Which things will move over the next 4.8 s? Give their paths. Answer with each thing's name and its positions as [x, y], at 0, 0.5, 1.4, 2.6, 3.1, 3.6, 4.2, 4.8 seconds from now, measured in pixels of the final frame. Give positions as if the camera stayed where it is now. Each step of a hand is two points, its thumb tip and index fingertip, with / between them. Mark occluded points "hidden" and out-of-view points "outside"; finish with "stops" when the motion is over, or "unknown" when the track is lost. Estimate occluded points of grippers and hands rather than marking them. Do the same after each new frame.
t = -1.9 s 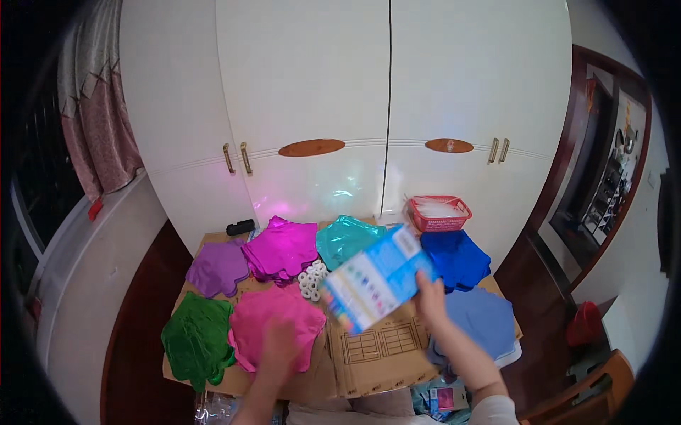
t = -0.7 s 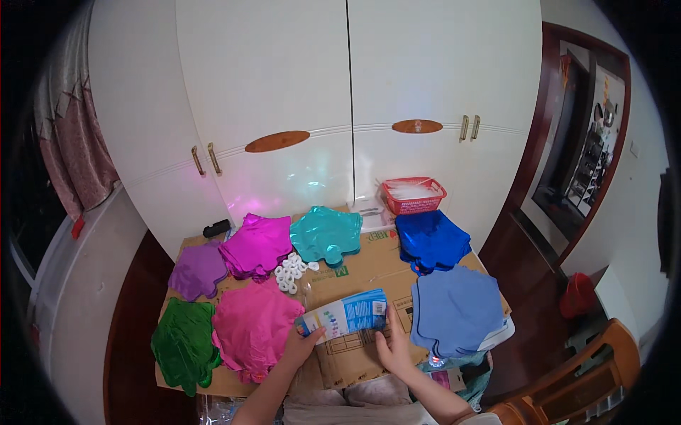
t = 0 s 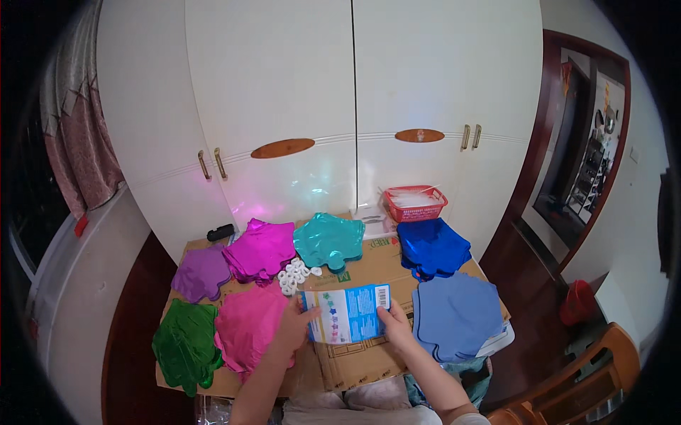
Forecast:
stack of blue printed packaging cards: [349, 313] [346, 305] [346, 305] [340, 308] stops
bundle of brown-backed packaging cards: hidden [335, 336] [286, 323] [277, 327] stops
bundle of brown-backed packaging cards: hidden hidden hidden hidden [346, 312] [335, 338] [328, 353] [276, 329]
left hand: [321, 311]/[309, 293] [318, 349]/[318, 342] [283, 344]/[286, 327] [309, 318]/[304, 303] [318, 318]/[319, 311] [325, 343]/[321, 332] [314, 358]/[310, 346] [273, 361]/[268, 344]
right hand: [378, 307]/[374, 296] [354, 336]/[360, 318] [372, 318]/[386, 299] [374, 314]/[381, 296] [370, 314]/[378, 289] [348, 341]/[354, 315] [353, 343]/[350, 336] [354, 322]/[367, 305]

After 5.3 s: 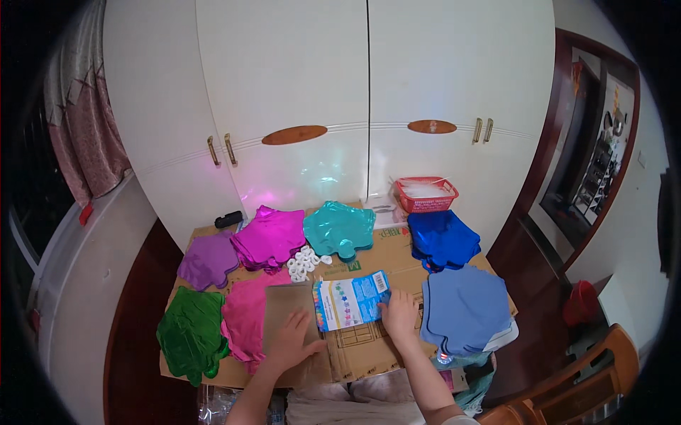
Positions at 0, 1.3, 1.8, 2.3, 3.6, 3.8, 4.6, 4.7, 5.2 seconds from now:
bundle of brown-backed packaging cards: hidden hidden [355, 302] [339, 326] [341, 342] [348, 365] [271, 308] [276, 314] [279, 317]
left hand: [323, 345]/[308, 313] [328, 316]/[318, 298] [332, 311]/[331, 297] [323, 323]/[322, 313] [334, 339]/[331, 321] [342, 372]/[342, 361] [277, 328]/[274, 321] [287, 333]/[281, 327] [329, 324]/[320, 311]
right hand: [381, 304]/[392, 292] [386, 308]/[386, 292] [377, 299]/[390, 276] [363, 322]/[360, 303] [364, 346]/[360, 338] [352, 370]/[355, 362] [381, 308]/[394, 294] stops

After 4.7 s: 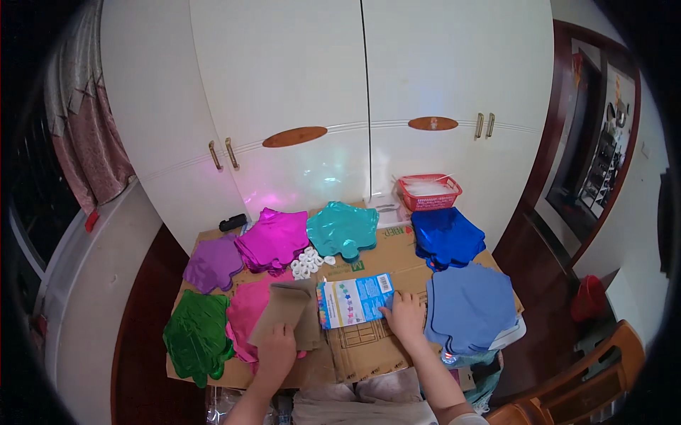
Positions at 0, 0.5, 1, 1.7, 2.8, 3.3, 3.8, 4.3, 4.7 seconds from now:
bundle of brown-backed packaging cards: [308, 327] [308, 327] [308, 327] [308, 327] [308, 327] [308, 327] [290, 317] [299, 312] [349, 338]
bundle of brown-backed packaging cards: hidden hidden hidden [365, 311] [342, 356] [335, 364] [286, 319] hidden hidden
left hand: [291, 334]/[285, 328] [333, 325]/[323, 312] [333, 321]/[324, 313] [331, 324]/[330, 310] [326, 362]/[327, 356] [313, 382]/[314, 371] [300, 353]/[295, 331] [285, 340]/[250, 317] [319, 353]/[313, 341]
right hand: [384, 310]/[398, 296] [387, 307]/[398, 295] [387, 308]/[395, 295] [398, 314]/[400, 289] [369, 350]/[366, 346] [358, 347]/[360, 335] [287, 288]/[292, 275] [304, 283]/[308, 277] [372, 335]/[372, 326]

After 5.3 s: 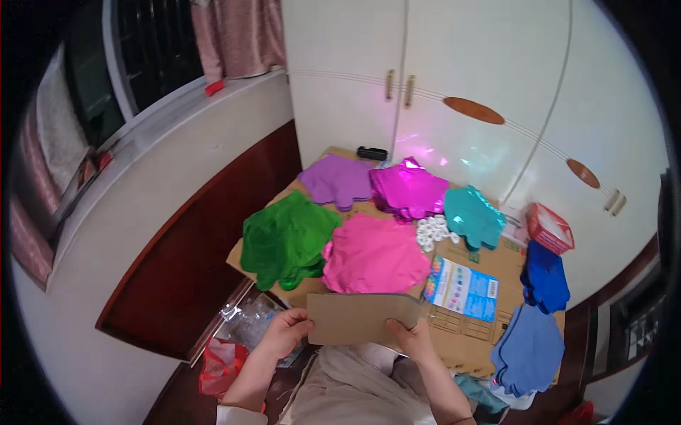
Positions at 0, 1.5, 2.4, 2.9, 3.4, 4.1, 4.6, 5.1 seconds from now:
bundle of brown-backed packaging cards: [362, 319] [221, 304] [225, 302] [226, 305] [227, 304] [241, 298] [373, 327] [475, 340]
left hand: [310, 327]/[315, 316] [232, 310]/[227, 312] [224, 307]/[223, 303] [230, 309]/[225, 308] [221, 310]/[217, 303] [227, 312]/[231, 314] [331, 325]/[336, 307] [410, 347]/[416, 332]
right hand: [388, 321]/[386, 311] [255, 327]/[255, 316] [254, 312]/[261, 303] [258, 321]/[265, 313] [261, 314]/[264, 305] [275, 310]/[273, 302] [392, 330]/[392, 317] [457, 327]/[462, 318]

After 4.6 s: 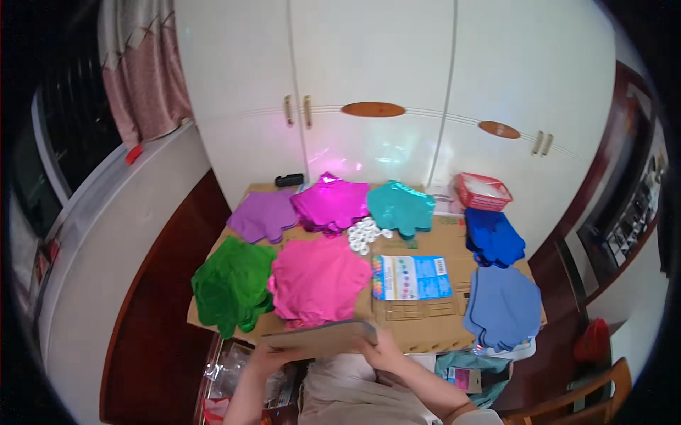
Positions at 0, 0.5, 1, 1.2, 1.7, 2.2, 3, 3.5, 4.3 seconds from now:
bundle of brown-backed packaging cards: [317, 339] [402, 327] [424, 258] [444, 248] [448, 246] [447, 235] [453, 234] stops
left hand: [299, 350]/[298, 332] [382, 346]/[382, 331] [396, 278]/[399, 273] [425, 254]/[429, 257] [423, 246]/[428, 246] [432, 247]/[437, 249] [439, 245]/[443, 250] [441, 243]/[445, 248] [438, 237]/[442, 243]
right hand: [355, 337]/[351, 325] [420, 313]/[422, 304] [469, 224]/[470, 215] [463, 220]/[459, 202] [449, 238]/[437, 237] [456, 230]/[450, 231] [447, 211]/[446, 211] [450, 219]/[441, 207] [453, 213]/[450, 209]

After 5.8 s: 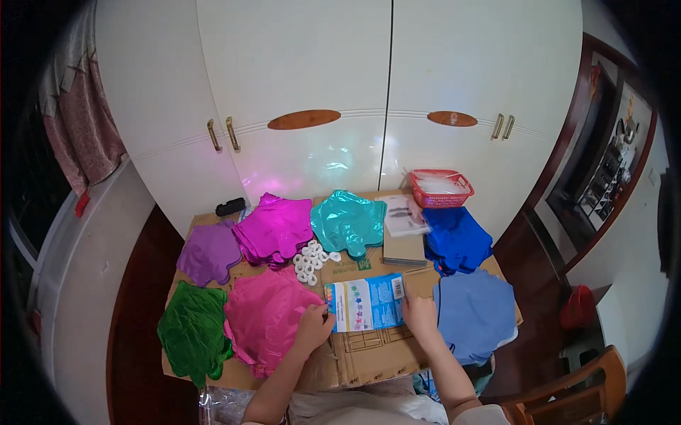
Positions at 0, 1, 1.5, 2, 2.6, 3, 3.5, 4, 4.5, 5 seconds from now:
bundle of blue printed packaging cards: hidden [368, 313] [367, 311] [375, 337] [353, 340] [219, 400] [202, 406] [210, 406] [292, 381] [319, 386]
left hand: [334, 316]/[327, 306] [337, 322]/[334, 311] [336, 314]/[333, 302] [347, 345]/[347, 330] [306, 354]/[306, 347] [202, 406]/[201, 406] [195, 410]/[193, 405] [193, 410]/[187, 403] [272, 394]/[271, 387] [296, 386]/[295, 379]
right hand: [404, 301]/[406, 284] [404, 322]/[413, 298] [403, 318]/[410, 301] [406, 337]/[404, 328] [389, 337]/[390, 317] [247, 403]/[236, 389] [217, 406]/[209, 397] [228, 399]/[220, 384] [317, 376]/[327, 341] [349, 383]/[337, 379]

